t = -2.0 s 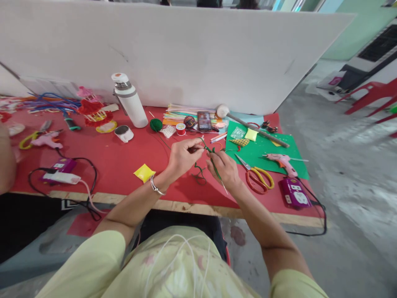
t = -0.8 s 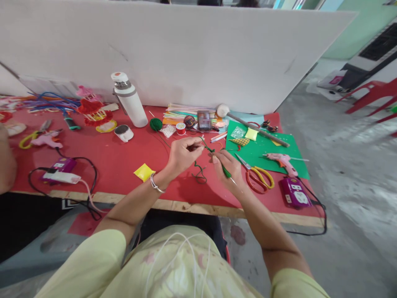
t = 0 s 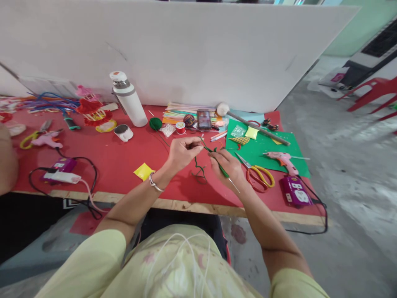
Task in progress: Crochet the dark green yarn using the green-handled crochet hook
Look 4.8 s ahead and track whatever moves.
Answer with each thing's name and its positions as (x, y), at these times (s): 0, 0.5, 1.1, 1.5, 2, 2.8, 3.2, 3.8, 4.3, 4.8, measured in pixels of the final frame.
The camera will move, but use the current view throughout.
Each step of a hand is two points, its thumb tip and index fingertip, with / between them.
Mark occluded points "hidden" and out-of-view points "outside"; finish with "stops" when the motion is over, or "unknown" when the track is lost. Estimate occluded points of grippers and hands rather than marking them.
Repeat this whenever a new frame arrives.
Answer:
green-handled crochet hook: (221, 169) (226, 170) (226, 169) (228, 167) (228, 169) (231, 167) (223, 172) (231, 173) (228, 172) (225, 173)
dark green crocheted yarn piece: (207, 149) (208, 149) (210, 149) (208, 150) (207, 150) (209, 150) (211, 150) (214, 152) stops
left hand: (202, 148)/(204, 143) (205, 150)/(207, 147) (205, 150)/(206, 146) (204, 148)/(205, 147) (204, 149)/(206, 148) (205, 150)/(208, 147) (207, 148)/(207, 144) (214, 156)/(210, 145) (213, 154)/(210, 145) (213, 154)/(212, 150)
right hand: (212, 160)/(206, 156) (215, 163)/(208, 157) (215, 161)/(209, 155) (217, 159)/(211, 157) (216, 160)/(209, 158) (217, 157)/(210, 160) (214, 165)/(210, 156) (219, 168)/(214, 159) (217, 168)/(213, 158) (214, 169)/(212, 159)

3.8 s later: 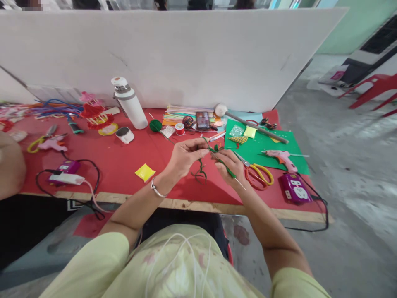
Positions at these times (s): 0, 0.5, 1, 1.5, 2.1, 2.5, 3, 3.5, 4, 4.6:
green-handled crochet hook: (228, 170) (225, 169) (222, 170) (222, 171) (215, 166) (217, 169) (217, 169) (223, 159) (217, 163) (221, 160)
dark green crocheted yarn piece: (211, 150) (212, 149) (213, 151) (212, 151) (209, 148) (201, 154) (199, 153) (201, 159) (204, 152) (202, 151)
left hand: (211, 153)/(206, 143) (209, 152)/(207, 144) (210, 151)/(208, 148) (211, 154)/(210, 143) (207, 148)/(206, 140) (199, 156)/(201, 148) (196, 154)/(198, 148) (204, 156)/(205, 151) (206, 148)/(206, 143) (204, 146)/(203, 142)
right hand: (216, 165)/(211, 157) (214, 165)/(210, 156) (212, 167)/(209, 157) (211, 169)/(210, 157) (207, 158)/(207, 152) (205, 164)/(203, 159) (207, 164)/(201, 158) (216, 152)/(206, 162) (209, 153)/(206, 156) (213, 154)/(205, 157)

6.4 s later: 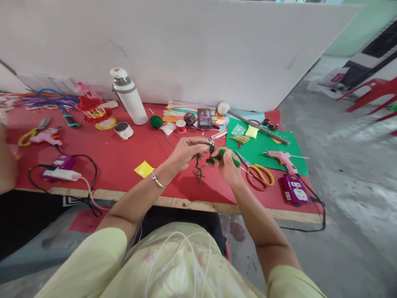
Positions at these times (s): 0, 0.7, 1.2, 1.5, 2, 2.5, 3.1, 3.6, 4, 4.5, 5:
green-handled crochet hook: (230, 158) (229, 161) (220, 164) (220, 165) (219, 163) (225, 160) (218, 166) (220, 169) (224, 172) stops
dark green crocheted yarn piece: (210, 153) (209, 155) (209, 155) (205, 156) (203, 156) (203, 156) (203, 152) (203, 153) (203, 160) (205, 160) (209, 160)
left hand: (210, 148)/(212, 144) (210, 149)/(211, 143) (210, 147)/(210, 144) (206, 150)/(206, 147) (203, 153)/(206, 149) (202, 154)/(206, 149) (204, 152)/(209, 145) (201, 154)/(204, 150) (199, 156)/(203, 154) (203, 158)/(208, 154) (207, 159)/(209, 154)
right hand: (228, 151)/(214, 156) (227, 150)/(212, 157) (212, 157)/(206, 155) (210, 164)/(204, 158) (210, 162)/(203, 160) (212, 155)/(204, 158) (205, 164)/(206, 155) (209, 167)/(209, 158) (211, 169)/(210, 162) (208, 170)/(209, 161) (209, 168)/(213, 161)

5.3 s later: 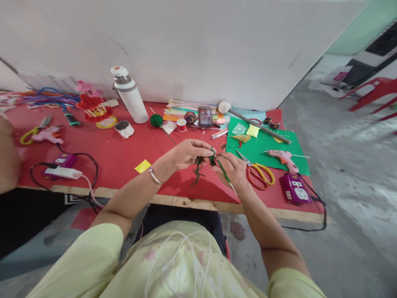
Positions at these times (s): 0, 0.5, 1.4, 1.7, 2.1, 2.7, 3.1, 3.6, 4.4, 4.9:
green-handled crochet hook: (223, 171) (222, 169) (222, 168) (227, 169) (233, 164) (219, 170) (236, 162) (229, 155) (211, 149) (213, 148)
dark green crocheted yarn piece: (211, 159) (207, 157) (202, 156) (201, 158) (202, 157) (201, 156) (200, 157) (201, 146) (194, 144) (196, 144)
left hand: (213, 155)/(211, 151) (206, 154)/(208, 149) (203, 152)/(205, 148) (201, 153)/(204, 151) (202, 151)/(206, 148) (202, 151)/(204, 149) (200, 149)/(202, 146) (199, 139)/(201, 134) (194, 138)/(195, 137) (194, 140)/(193, 139)
right hand: (211, 167)/(214, 159) (209, 166)/(212, 159) (212, 165)/(212, 159) (214, 167)/(212, 162) (219, 159)/(211, 162) (211, 164)/(210, 160) (220, 159)/(214, 162) (218, 145)/(209, 142) (199, 142)/(199, 141) (204, 140)/(199, 141)

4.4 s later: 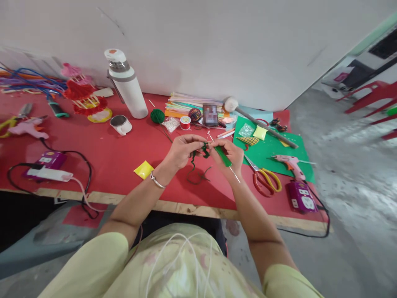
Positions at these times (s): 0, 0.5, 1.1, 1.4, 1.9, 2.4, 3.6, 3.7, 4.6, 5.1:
green-handled crochet hook: (223, 156) (226, 156) (220, 159) (219, 159) (215, 156) hidden (224, 152) (224, 151) (231, 152) (232, 151)
dark green crocheted yarn piece: (205, 150) (206, 150) (200, 148) (200, 148) (200, 149) (200, 152) (208, 148) (208, 148) (213, 149) (215, 149)
right hand: (211, 148)/(210, 147) (216, 146)/(209, 146) (211, 150)/(203, 148) (210, 150)/(203, 148) (205, 151)/(206, 147) unknown

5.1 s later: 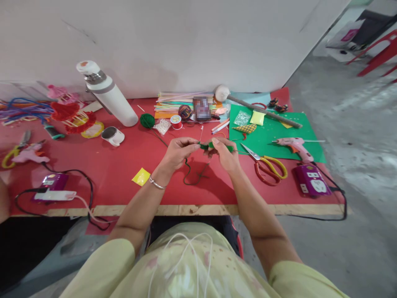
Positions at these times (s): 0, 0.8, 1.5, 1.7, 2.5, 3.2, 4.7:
green-handled crochet hook: (222, 147) (222, 145) (222, 147) (222, 147) (223, 148) (220, 149) (216, 153)
dark green crocheted yarn piece: (204, 147) (202, 144) (199, 148) (199, 148) (197, 144) (196, 144) (192, 146)
left hand: (199, 146)/(198, 144) (198, 143)/(197, 143) (188, 135)/(189, 136) (188, 135)/(189, 136) (195, 141)/(193, 142) (192, 140)/(191, 143) (191, 140)/(190, 145)
right hand: (213, 138)/(209, 149) (213, 138)/(207, 134) (205, 146)/(210, 146) (205, 146)/(210, 146) (208, 143)/(207, 140) (206, 145)/(201, 145) (201, 152)/(197, 145)

